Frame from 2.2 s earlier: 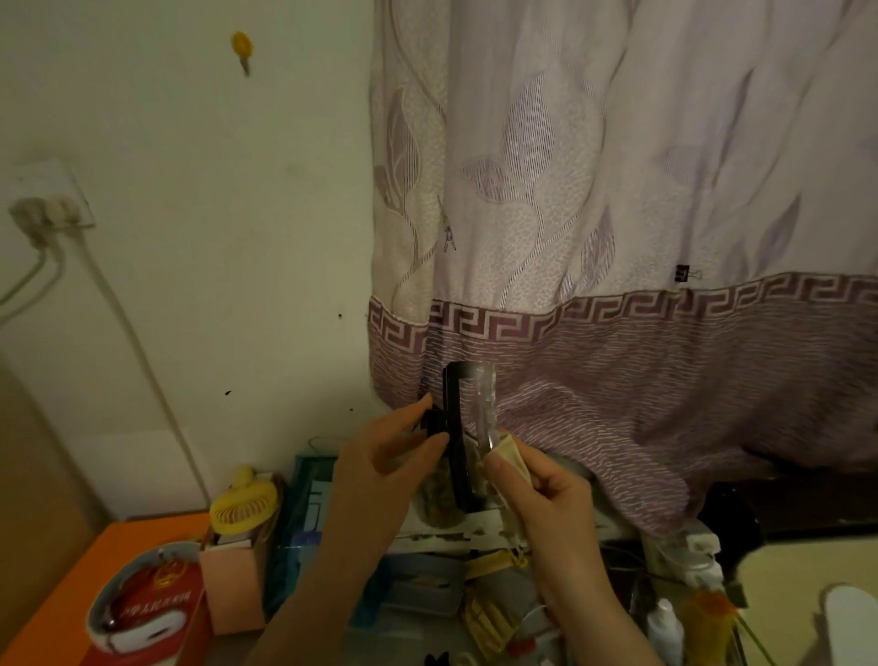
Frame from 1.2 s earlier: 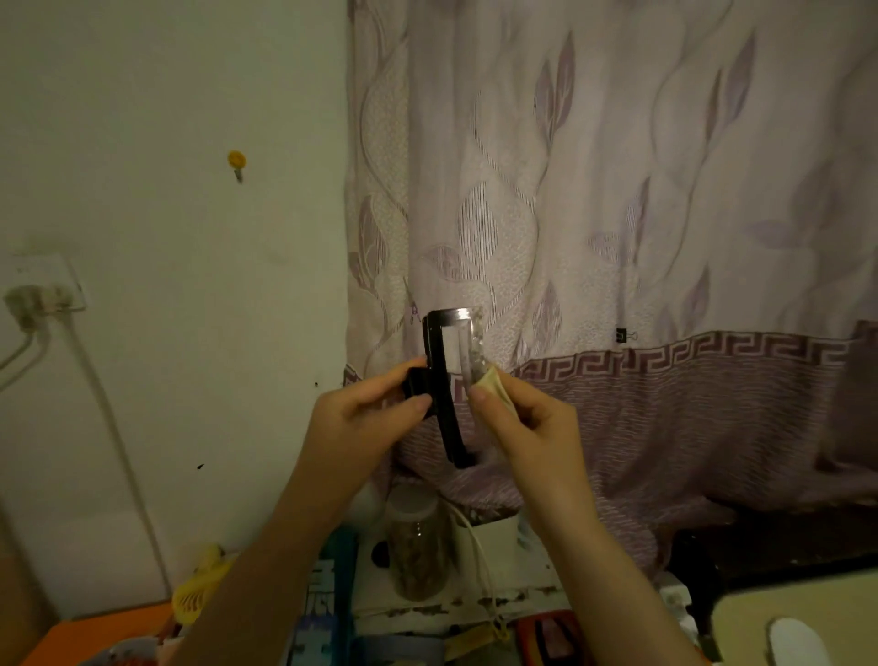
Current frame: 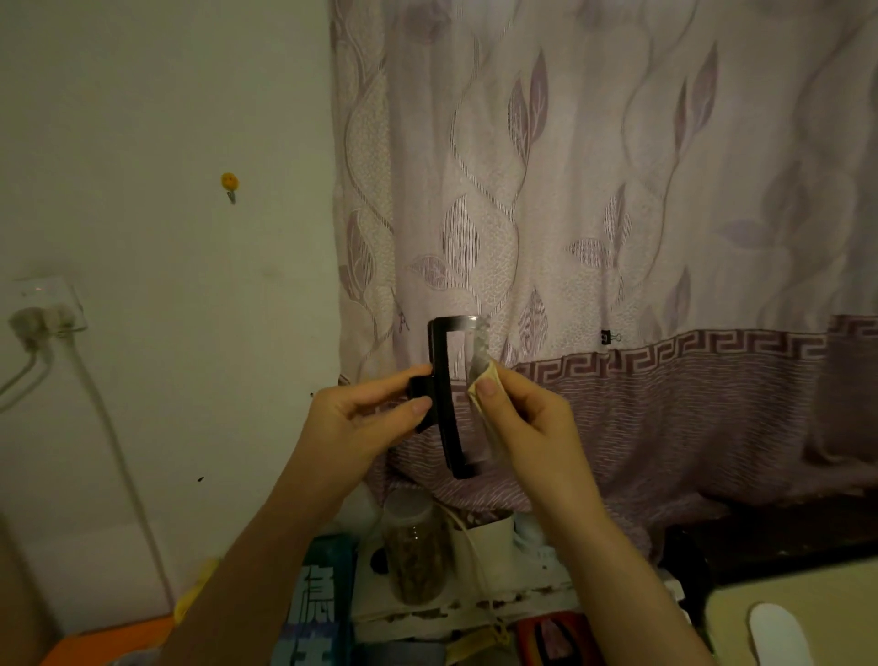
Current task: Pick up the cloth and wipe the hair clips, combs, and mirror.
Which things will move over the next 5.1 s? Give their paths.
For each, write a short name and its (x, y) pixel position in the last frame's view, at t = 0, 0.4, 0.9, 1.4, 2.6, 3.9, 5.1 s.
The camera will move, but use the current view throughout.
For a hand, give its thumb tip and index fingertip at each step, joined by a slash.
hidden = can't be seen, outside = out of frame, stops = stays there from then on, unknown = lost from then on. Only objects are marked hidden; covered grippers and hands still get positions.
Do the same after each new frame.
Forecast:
large black and clear claw clip: (456, 394) (472, 438) (454, 454) (459, 406) (461, 431) (460, 441) (434, 466)
pale yellow cloth: (486, 389) (507, 393) (524, 409) (535, 424) (503, 395) (520, 429) (508, 477)
left hand: (420, 407)/(428, 358) (425, 437)/(443, 394) (428, 428)/(449, 401) (424, 401)/(409, 347) (418, 414)/(430, 398) (405, 424)/(422, 407) (386, 437)/(406, 424)
right hand: (478, 381)/(459, 370) (501, 357)/(476, 367) (495, 400)/(474, 388) (518, 386)/(507, 371) (477, 396)/(472, 378) (492, 416)/(489, 408) (477, 481)/(469, 458)

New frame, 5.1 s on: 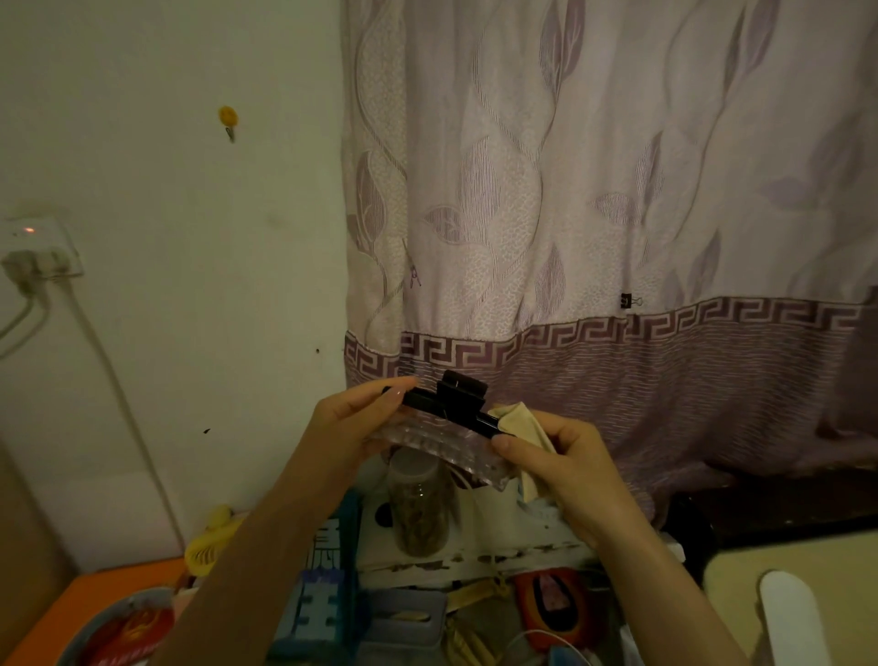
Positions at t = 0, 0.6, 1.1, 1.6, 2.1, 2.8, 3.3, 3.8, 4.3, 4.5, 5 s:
large black and clear claw clip: (449, 424) (455, 401) (457, 405) (448, 426) (458, 452) (462, 438) (459, 444) (446, 445) (473, 466) stops
pale yellow cloth: (527, 438) (517, 444) (507, 465) (503, 461) (500, 442) (502, 455) (494, 469) (519, 451) (516, 451) (505, 468) (506, 483)
left hand: (399, 393)/(420, 380) (464, 428)/(426, 359) (464, 433)/(439, 376) (438, 437)/(420, 376) (451, 464)/(439, 396) (456, 451)/(442, 401) (444, 438)/(442, 412) (415, 436)/(419, 412) (431, 453)/(438, 428) (427, 448)/(434, 425) (433, 443)/(440, 422)
right hand: (494, 441)/(486, 417) (490, 443)/(498, 407) (476, 459)/(498, 416) (483, 453)/(469, 448) (494, 403)/(471, 430) (482, 420)/(482, 415) (479, 436)/(482, 414) (519, 419)/(511, 410) (505, 405)/(478, 414) (495, 423)/(464, 425) (493, 445)/(462, 438)

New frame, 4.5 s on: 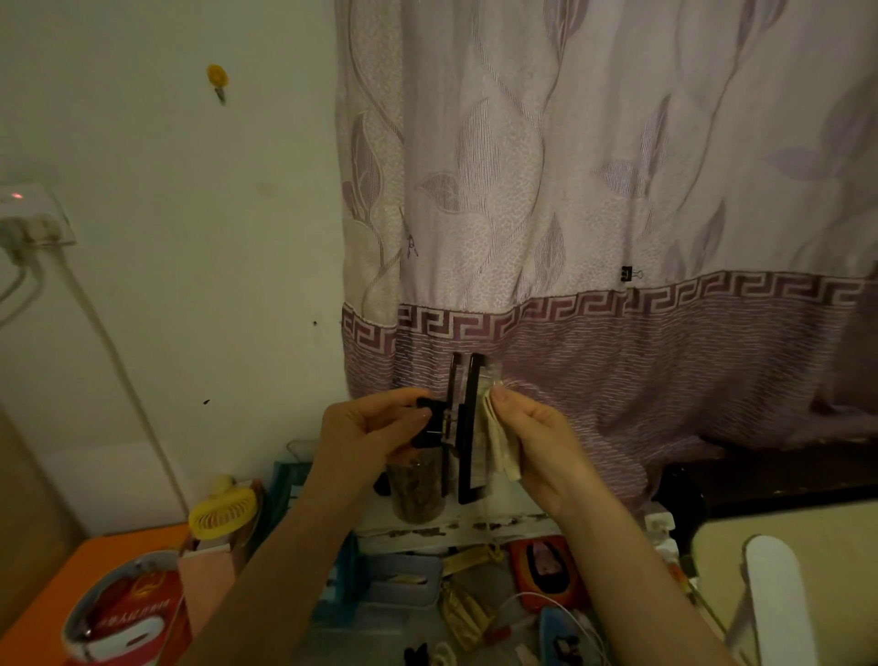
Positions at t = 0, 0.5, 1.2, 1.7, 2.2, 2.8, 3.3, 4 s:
large black and clear claw clip: (464, 426) (469, 427) (472, 421) (456, 433) (451, 442) (434, 568) outside (352, 658)
pale yellow cloth: (499, 434) (500, 449) (503, 435) (511, 450) (482, 449) (482, 599) outside outside
left hand: (422, 414)/(429, 391) (427, 409)/(435, 388) (461, 421)/(454, 395) (437, 433)/(430, 407) (430, 439)/(422, 418) (419, 567)/(415, 558) outside/(389, 659) (337, 652)/(330, 651)
right hand: (490, 390)/(459, 393) (488, 412)/(457, 405) (491, 419)/(474, 400) (516, 423)/(489, 439) (484, 432)/(461, 445) (478, 581)/(472, 609) (461, 662)/outside outside

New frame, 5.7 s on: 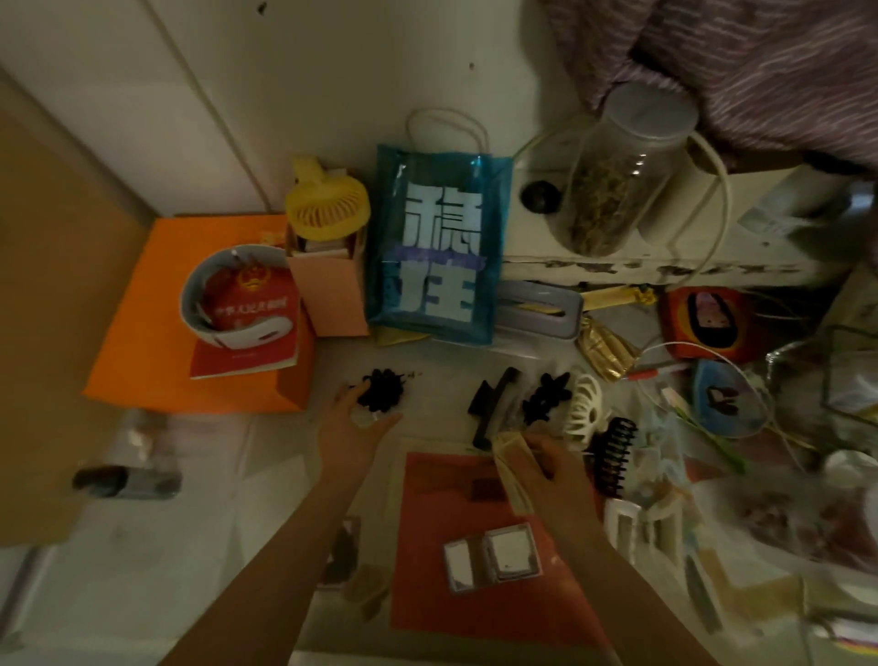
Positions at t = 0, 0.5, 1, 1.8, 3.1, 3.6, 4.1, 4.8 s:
pale yellow cloth: (516, 467) (416, 490) (414, 489) (436, 395) (360, 229) (369, 120) (142, 134) (149, 194)
black flower-shaped hair clip: (383, 391) (373, 388) (380, 389) (383, 359) (280, 164) (180, 78) outside (140, 144)
left hand: (398, 414)/(368, 381) (352, 408)/(352, 380) (357, 397)/(357, 380) (344, 373)/(343, 343) (139, 182)/(141, 66) (14, 69)/outside unknown
right hand: (507, 440)/(503, 441) (419, 470)/(413, 480) (419, 471)/(409, 476) (451, 366)/(433, 402) (368, 138)/(337, 141) (385, 78)/outside (141, 195)/outside (152, 213)/(94, 76)

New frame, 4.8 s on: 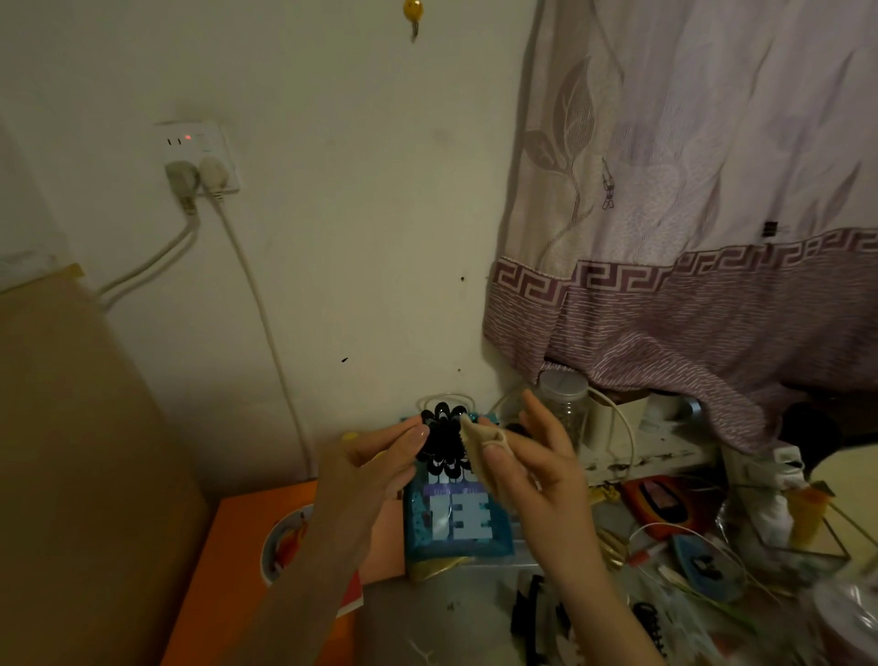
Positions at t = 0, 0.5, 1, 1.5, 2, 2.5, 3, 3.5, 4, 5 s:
pale yellow cloth: (481, 448) (458, 470) (503, 415) (484, 438) (503, 447) (485, 433) (515, 433) (476, 477) (509, 466) (492, 523)
black flower-shaped hair clip: (444, 438) (451, 436) (460, 465) (465, 479) (460, 469) (477, 475) (467, 465) (453, 420) (452, 441) (465, 467)
left hand: (424, 430)/(433, 419) (418, 435)/(426, 422) (429, 443)/(441, 429) (433, 440)/(448, 432) (429, 439)/(442, 427) (442, 455)/(448, 426) (436, 474)/(440, 445) (441, 450)/(432, 414) (434, 477)/(424, 434) (438, 502)/(433, 462)
right hand: (484, 452)/(469, 426) (451, 485)/(434, 464) (506, 398)/(485, 389) (466, 434)/(451, 429) (499, 432)/(483, 429) (474, 436)/(463, 426) (506, 411)/(491, 415) (478, 450)/(461, 441) (510, 441)/(500, 437) (502, 464)/(470, 465)

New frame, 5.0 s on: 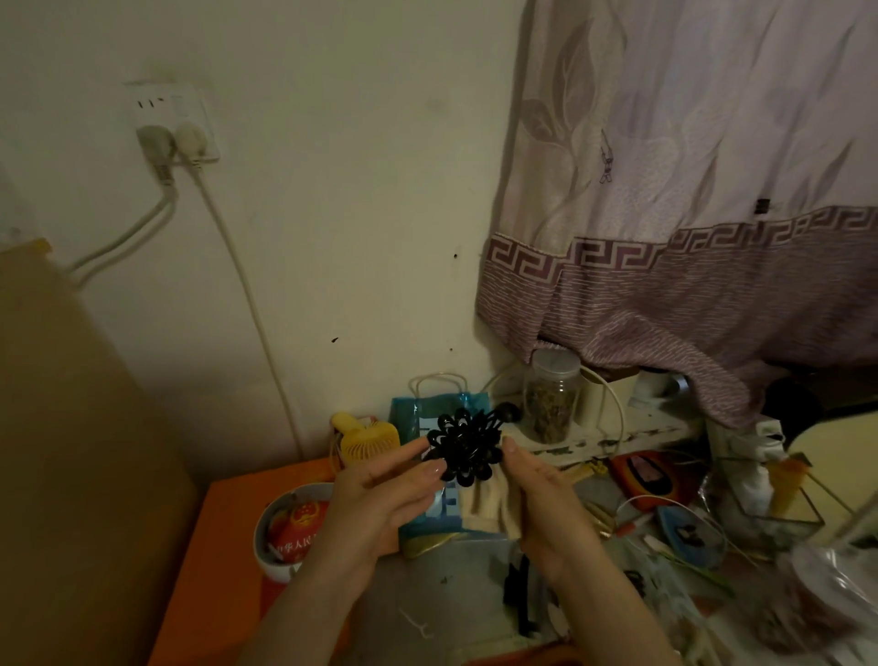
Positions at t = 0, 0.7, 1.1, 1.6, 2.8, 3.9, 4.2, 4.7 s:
pale yellow cloth: (492, 500) (517, 538) (559, 564) (577, 627) (563, 660) outside outside outside
black flower-shaped hair clip: (465, 445) (465, 505) (460, 534) (474, 587) stops
left hand: (440, 480)/(433, 441) (439, 545)/(435, 497) (446, 571)/(441, 519) (466, 614)/(455, 586) (468, 593)/(461, 584) outside/(476, 648) outside/(484, 653) outside/(490, 665)
right hand: (503, 442)/(469, 443) (531, 498)/(495, 492) (576, 523)/(545, 540) (590, 591)/(565, 605) (566, 628)/(551, 639) outside outside outside

